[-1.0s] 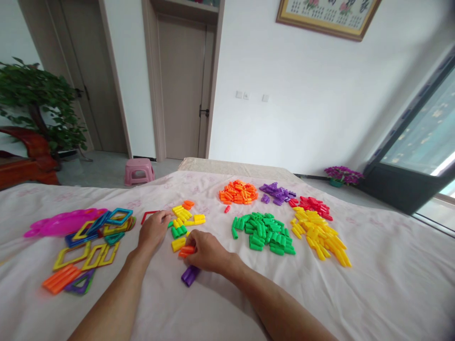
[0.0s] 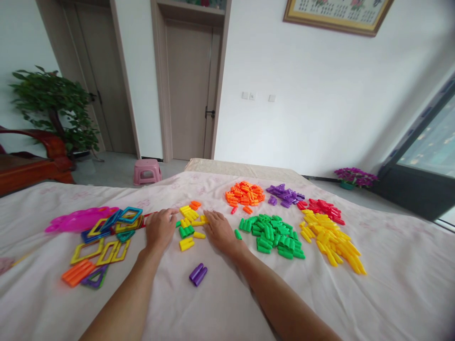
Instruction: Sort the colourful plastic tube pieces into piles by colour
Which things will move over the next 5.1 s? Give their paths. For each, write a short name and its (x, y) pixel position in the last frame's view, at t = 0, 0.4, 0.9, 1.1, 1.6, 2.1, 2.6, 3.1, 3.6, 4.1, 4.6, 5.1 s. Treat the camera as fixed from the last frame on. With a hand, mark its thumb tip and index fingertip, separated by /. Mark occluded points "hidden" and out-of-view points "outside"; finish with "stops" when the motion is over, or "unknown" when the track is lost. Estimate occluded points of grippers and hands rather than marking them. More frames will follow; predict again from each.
yellow double tube piece: (203, 220) (208, 221) (254, 203) (292, 208) hidden hidden hidden hidden hidden hidden hidden hidden
yellow single tube piece: (199, 235) (199, 235) (199, 235) (199, 235) (199, 235) (198, 235) (200, 225) (288, 214) hidden hidden hidden hidden
yellow double tube piece: (191, 215) (191, 215) (191, 215) (191, 215) (191, 215) (191, 215) (191, 215) (191, 215) (191, 215) (195, 217) (198, 219) (202, 230)
left hand: (175, 216)/(178, 213) (193, 224)/(195, 223) (174, 214)/(177, 213) (174, 214)/(176, 214) (171, 215)/(174, 215) stops
right hand: (206, 225)/(203, 213) (209, 225)/(207, 215) (250, 207)/(252, 198) (287, 211)/(290, 204) (283, 214)/(277, 207) (195, 239)/(194, 222) (203, 229)/(197, 222) (289, 219)/(286, 212) (251, 224)/(243, 216) (193, 224)/(185, 218) (202, 225)/(198, 220) (203, 233)/(201, 227)

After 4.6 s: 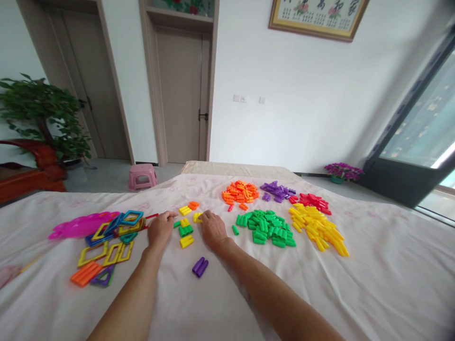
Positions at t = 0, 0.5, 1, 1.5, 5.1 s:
yellow double tube piece: (198, 218) (202, 228) (303, 222) hidden hidden
pile of yellow tube pieces: (317, 227) (317, 227) (317, 227) (309, 220) (311, 224)
right hand: (202, 222)/(198, 218) (203, 230)/(201, 224) (302, 226)/(305, 213) (304, 232)/(316, 220) (320, 204)/(312, 205)

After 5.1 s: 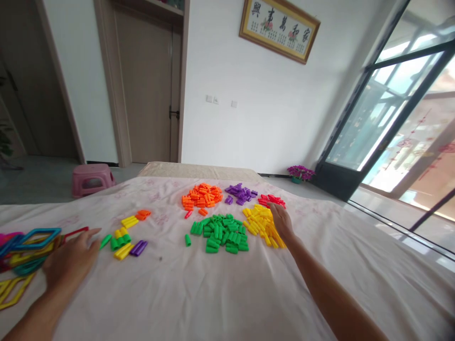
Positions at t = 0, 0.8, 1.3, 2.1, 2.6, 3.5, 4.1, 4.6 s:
yellow double tube piece: (130, 222) (136, 216) (157, 229) stops
yellow double tube piece: (121, 233) (133, 237) (141, 239) (133, 240) stops
yellow double tube piece: (123, 251) (124, 250) (118, 261) (109, 261) stops
purple double tube piece: (139, 248) (142, 246) (142, 254) (141, 254) (137, 257) hidden hidden hidden
small orange tube piece: (143, 215) (143, 215) (168, 227) stops
green multi-tube piece: (121, 242) (132, 239) (130, 250) (120, 250) stops
right hand: (271, 205)/(266, 205) (177, 265)/(167, 262) (177, 262)/(167, 263) (150, 254)/(141, 248) (141, 262)/(141, 254) (242, 194)/(243, 190) (174, 230)/(169, 221) (171, 231)/(170, 220)

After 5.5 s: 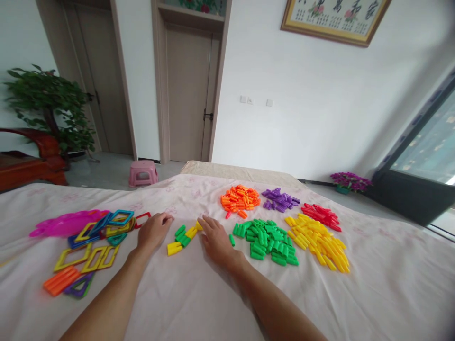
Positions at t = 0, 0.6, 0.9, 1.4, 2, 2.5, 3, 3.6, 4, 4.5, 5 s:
yellow double tube piece: (199, 226) (201, 232) (216, 222) hidden hidden hidden hidden hidden hidden hidden hidden
yellow double tube piece: (192, 232) (192, 232) (192, 232) (192, 232) (192, 232) (192, 236) (197, 231) (233, 212) (305, 222) hidden hidden
yellow double tube piece: (174, 247) (174, 247) (174, 247) (174, 247) (174, 247) (172, 239) (180, 237) (178, 233) stops
green multi-tube piece: (184, 240) (184, 240) (184, 240) (184, 240) (184, 240) (182, 237) (189, 231) (196, 225) (196, 225) (196, 225) (198, 230)
left hand: (171, 218)/(171, 220) (172, 218)/(171, 221) (172, 218)/(171, 221) (172, 218)/(171, 221) (171, 218)/(171, 221) (177, 218)/(178, 220) (191, 229)/(190, 230) (189, 224)/(189, 218) (171, 210)/(174, 210) (164, 213)/(167, 213) (166, 215)/(169, 215)
right hand: (204, 235)/(197, 220) (203, 240)/(199, 226) (222, 226)/(216, 217) (318, 226)/(316, 218) (204, 243)/(196, 234) (193, 240)/(191, 234) (201, 235)/(197, 228) (228, 217)/(229, 210) (303, 223)/(306, 220) (227, 232)/(220, 224) (197, 236)/(196, 228)

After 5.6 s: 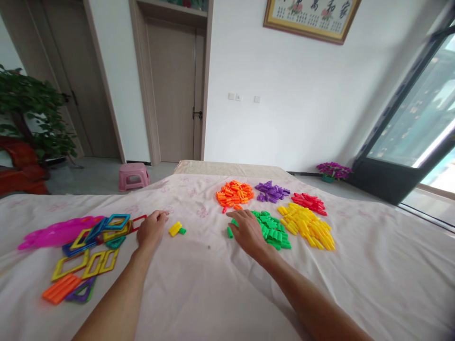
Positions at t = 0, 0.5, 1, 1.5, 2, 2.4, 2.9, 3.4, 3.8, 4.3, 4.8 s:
yellow double tube piece: (175, 228) (175, 228) (175, 228) (175, 233) (221, 222) (285, 212) hidden hidden hidden hidden hidden
pile of green tube pieces: (270, 230) (270, 230) (270, 230) (270, 230) (270, 230) (270, 230) (262, 229) (264, 230) (265, 231) (260, 228) (260, 228)
left hand: (164, 215)/(167, 215) (164, 214)/(167, 215) (164, 215)/(167, 215) (164, 214)/(167, 215) (165, 215)/(167, 216) (166, 216)/(168, 217) (173, 217)/(174, 216) (246, 232)/(236, 217) (232, 236)/(228, 222) (228, 202)/(230, 197) (217, 207)/(219, 201)
right hand: (231, 225)/(225, 216) (184, 231)/(184, 230) (229, 220)/(227, 216) (179, 237)/(174, 232) (221, 227)/(220, 222) (281, 220)/(279, 211) (273, 224)/(266, 217) (279, 222)/(268, 216) (287, 220)/(272, 218) stops

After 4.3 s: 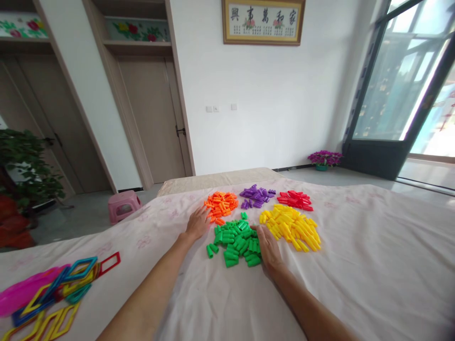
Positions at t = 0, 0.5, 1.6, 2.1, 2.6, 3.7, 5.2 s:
red square magnetic tile: (109, 263) (109, 263) (109, 263) (109, 263) (109, 263) (109, 263) (162, 249)
bunch of colourful magnetic tiles: (55, 297) (55, 297) (55, 297) (55, 297) (55, 297) (55, 297) (129, 255)
left hand: (207, 217)/(211, 211) (197, 225)/(200, 218) (224, 214)/(229, 210) (220, 200)/(220, 203) (212, 224)/(204, 212) (150, 269)/(156, 248) (132, 256)/(129, 244)
right hand: (261, 228)/(249, 228) (258, 227)/(250, 230) (258, 227)/(250, 232) (258, 226)/(250, 231) (259, 227)/(251, 232) (264, 227)/(257, 228) (209, 267)/(203, 270)

